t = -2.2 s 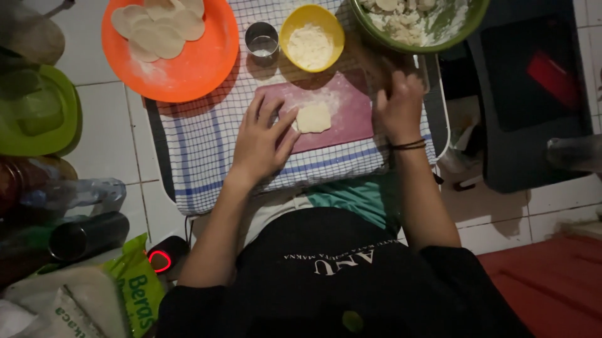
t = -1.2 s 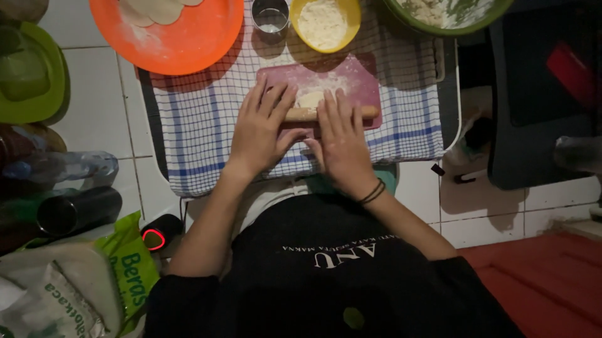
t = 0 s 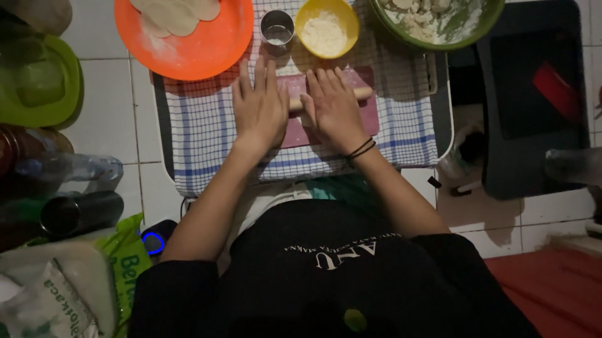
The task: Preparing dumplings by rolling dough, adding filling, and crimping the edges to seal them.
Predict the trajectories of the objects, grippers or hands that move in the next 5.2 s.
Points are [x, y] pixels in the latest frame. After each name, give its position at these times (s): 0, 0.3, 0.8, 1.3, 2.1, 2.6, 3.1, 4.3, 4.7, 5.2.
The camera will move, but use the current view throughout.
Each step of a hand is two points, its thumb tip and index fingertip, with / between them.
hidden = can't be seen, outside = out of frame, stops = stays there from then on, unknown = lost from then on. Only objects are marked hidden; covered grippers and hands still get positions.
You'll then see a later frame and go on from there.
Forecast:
wooden rolling pin: [318, 101] [318, 101] [320, 115] [324, 126] [320, 122] [319, 98] [317, 95] [324, 124] [322, 111] [323, 114]
flat piece of dough: [305, 113] [302, 100] [305, 106] [313, 111] [309, 106] [303, 96] hidden [315, 104] [305, 104] [314, 94]
left hand: [285, 86]/[268, 61] [287, 93]/[271, 61] [295, 114]/[287, 89] [295, 132]/[293, 103] [291, 128]/[285, 98] [282, 83]/[260, 55] [277, 78]/[263, 59] [294, 130]/[286, 100] [295, 103]/[279, 77] [300, 121]/[296, 99]
right hand: [302, 96]/[311, 71] [300, 110]/[311, 71] [297, 134]/[312, 97] [302, 155]/[316, 116] [299, 154]/[315, 114] [289, 110]/[309, 65] [289, 101]/[305, 64] [305, 163]/[315, 120] [297, 134]/[308, 92] [301, 154]/[314, 110]

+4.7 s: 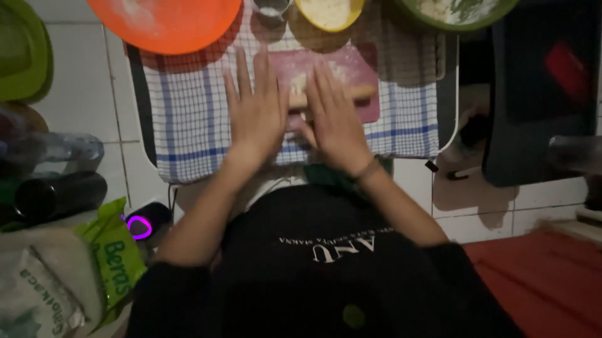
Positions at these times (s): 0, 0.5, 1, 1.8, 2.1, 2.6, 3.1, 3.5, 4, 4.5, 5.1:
wooden rolling pin: [320, 98] [321, 102] [319, 121] [319, 138] [359, 97] [396, 73] [393, 75] [393, 72] [373, 89] [325, 93] [319, 73]
flat piece of dough: [301, 90] [312, 80] [308, 94] [310, 102] [310, 102] [310, 99] [313, 102] [326, 85] [315, 94] [317, 85] [313, 87]
left hand: [290, 88]/[273, 58] [296, 108]/[292, 84] [295, 126]/[290, 101] [303, 135]/[293, 127] [278, 95]/[278, 82] [304, 103]/[294, 72] [311, 95]/[302, 77] [328, 78]/[322, 77] [285, 81]/[284, 79] [304, 118]/[297, 86] [301, 78]/[288, 42]
right hand: [292, 122]/[305, 76] [297, 144]/[311, 97] [332, 136]/[337, 99] [330, 147]/[332, 130] [371, 108]/[378, 96] [395, 98]/[403, 89] [395, 96]/[401, 86] [396, 95]/[402, 85] [376, 103]/[385, 94] [333, 98]/[338, 72] [331, 59]/[349, 32]

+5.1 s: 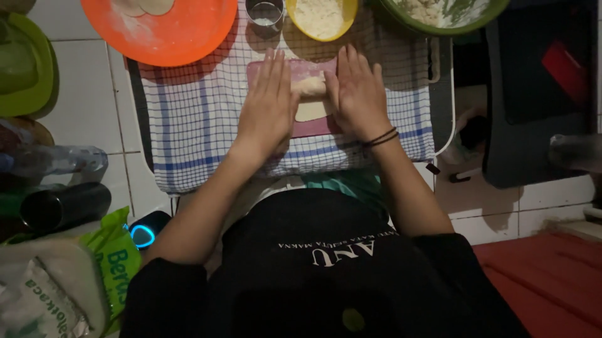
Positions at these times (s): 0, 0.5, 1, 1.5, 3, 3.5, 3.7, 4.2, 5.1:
wooden rolling pin: [316, 88] [316, 87] [320, 115] [318, 100] [320, 119] [319, 103] [320, 111] [317, 104] [326, 109]
flat piece of dough: [310, 101] [312, 103] [311, 100] [311, 103] [314, 106] [315, 107] [315, 109] [314, 106] [322, 112]
left hand: [299, 93]/[286, 60] [305, 95]/[286, 59] [305, 149]/[294, 113] [307, 116]/[288, 79] [309, 148]/[293, 110] [312, 115]/[291, 79] [311, 126]/[291, 90] [312, 120]/[289, 84] [313, 119]/[314, 95]
right hand: [327, 75]/[344, 49] [329, 70]/[351, 43] [328, 123]/[348, 89] [326, 87]/[345, 58] [325, 121]/[347, 83] [326, 92]/[347, 62] [324, 102]/[347, 66] [320, 95]/[347, 60] [338, 122]/[344, 106]

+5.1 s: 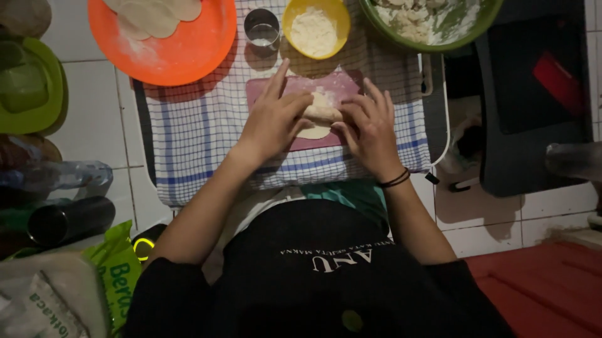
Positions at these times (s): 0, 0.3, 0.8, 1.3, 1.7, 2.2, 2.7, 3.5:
wooden rolling pin: [322, 113] [322, 112] [317, 100] [317, 103] [314, 81] [318, 97] [314, 85] [356, 74]
flat piece of dough: [318, 115] [318, 116] [316, 113] [316, 102] [313, 106] [316, 110] [313, 111] [314, 115]
left hand: [309, 122]/[310, 99] [314, 123]/[312, 96] [309, 112]/[300, 77] [313, 128]/[296, 89] [309, 80]/[291, 47] [314, 115]/[298, 75] [311, 86]/[290, 52] [312, 119]/[285, 83]
right hand: [334, 125]/[340, 109] [337, 122]/[341, 106] [321, 115]/[338, 81] [321, 125]/[341, 84] [320, 76]/[341, 46] [319, 107]/[341, 69] [317, 80]/[341, 51] [360, 97]/[372, 83]

